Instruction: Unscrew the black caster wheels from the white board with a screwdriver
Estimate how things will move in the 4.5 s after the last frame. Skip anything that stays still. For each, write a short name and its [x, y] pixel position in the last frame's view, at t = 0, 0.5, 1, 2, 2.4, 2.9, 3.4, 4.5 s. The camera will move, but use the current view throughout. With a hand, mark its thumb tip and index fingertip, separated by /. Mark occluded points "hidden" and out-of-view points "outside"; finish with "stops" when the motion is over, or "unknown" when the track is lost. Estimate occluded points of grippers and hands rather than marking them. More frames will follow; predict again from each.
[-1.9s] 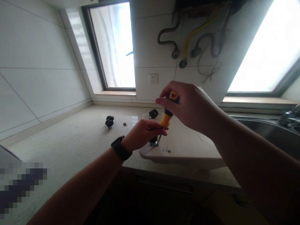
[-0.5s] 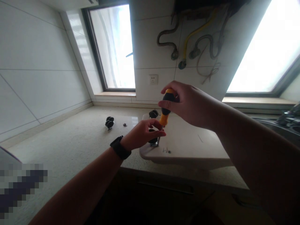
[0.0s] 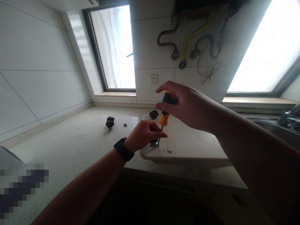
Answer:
left hand: [169, 136]/[160, 134] [164, 136]/[167, 133] [168, 137]/[159, 133] [164, 133]/[166, 130] [167, 134]/[158, 131] [165, 135]/[165, 132] stops
right hand: [156, 106]/[156, 93] [166, 107]/[159, 90] [158, 104]/[165, 96] [163, 104]/[158, 90] [158, 101]/[161, 88] [163, 101]/[159, 87] [158, 100]/[163, 89] [159, 103]/[165, 91]

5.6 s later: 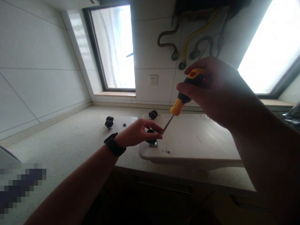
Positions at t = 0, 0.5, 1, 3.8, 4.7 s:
yellow and black screwdriver: [178, 106] hidden hidden [196, 136] [225, 130]
white board: [192, 137] [192, 137] [192, 137] [192, 137] [217, 131]
black caster wheel: [151, 137] [151, 137] [151, 137] [110, 127] [112, 128]
black caster wheel: [153, 114] [153, 114] [153, 114] [153, 114] [163, 119]
small dark screw: [162, 134] [143, 118] [121, 125] hidden hidden
left hand: [163, 138]/[164, 132] [142, 121]/[144, 118] [122, 127]/[123, 125] [115, 121]/[109, 116] [156, 146]/[160, 138]

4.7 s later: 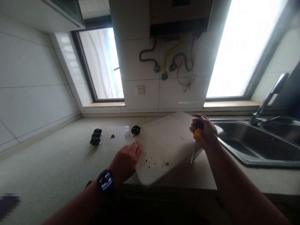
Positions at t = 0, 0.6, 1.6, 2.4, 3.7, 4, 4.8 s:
yellow and black screwdriver: [197, 135] [214, 184] [232, 200] hidden [192, 111] [156, 123] [155, 126]
white board: [168, 140] [173, 147] [175, 146] hidden [169, 138] [167, 139] [167, 139]
black caster wheel: [136, 131] [132, 144] [143, 157] [154, 152] [163, 147] stops
left hand: [138, 156]/[143, 147] [149, 169]/[152, 158] [181, 195]/[178, 170] [153, 161]/[154, 146] [153, 156]/[159, 147] [154, 144]/[158, 138] [159, 143]/[163, 141]
right hand: [200, 118]/[196, 117] [207, 153]/[206, 158] [208, 161]/[201, 158] unknown

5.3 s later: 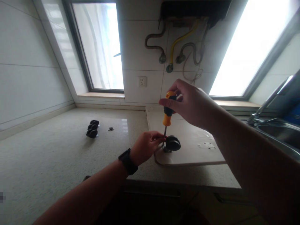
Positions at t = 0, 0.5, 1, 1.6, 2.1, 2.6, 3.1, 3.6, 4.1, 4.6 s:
yellow and black screwdriver: [167, 119] [167, 121] [164, 119] [166, 119] [163, 121] [166, 119] [165, 119] [165, 119] [164, 120] [161, 120]
left hand: [167, 139]/[169, 139] [168, 141]/[168, 141] [167, 139]/[166, 138] [166, 139]/[168, 138] [167, 140]/[164, 138] [167, 141]/[169, 140] [167, 140]/[168, 141] [167, 137]/[169, 133] [167, 137]/[167, 134] [168, 137]/[166, 132]
right hand: [158, 103]/[169, 96] [163, 106]/[163, 96] [154, 106]/[157, 97] [153, 101]/[163, 99] [164, 113]/[156, 99] [160, 107]/[164, 96] [155, 104]/[160, 99] [164, 104]/[158, 97] [157, 104]/[164, 94] [151, 107]/[151, 93]

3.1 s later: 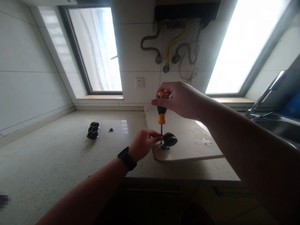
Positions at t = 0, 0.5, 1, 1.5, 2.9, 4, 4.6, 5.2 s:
left hand: [165, 138]/[165, 138] [164, 135]/[167, 131] [165, 134]/[165, 132] [165, 134]/[163, 130] [164, 134]/[162, 134] [166, 134]/[160, 136] [166, 133]/[165, 132] [165, 128]/[167, 126]
right hand: [151, 103]/[156, 99] [159, 103]/[154, 97] [153, 103]/[159, 94] [148, 106]/[147, 93] [148, 102]/[145, 95] [145, 106]/[145, 99] [148, 104]/[147, 95] [158, 98]/[156, 92]

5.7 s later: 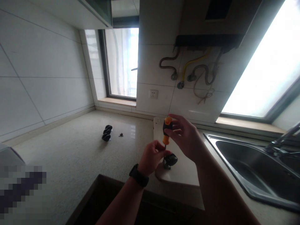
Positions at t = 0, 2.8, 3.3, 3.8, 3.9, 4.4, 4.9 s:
yellow and black screwdriver: [166, 139] hidden hidden [218, 164] [206, 157] [177, 149] [177, 149]
left hand: [171, 152]/[165, 150] [120, 137]/[119, 137] [120, 136]/[120, 135] [137, 150]/[139, 152] [147, 156]/[149, 158] [167, 160]/[170, 158] [171, 161]/[172, 159]

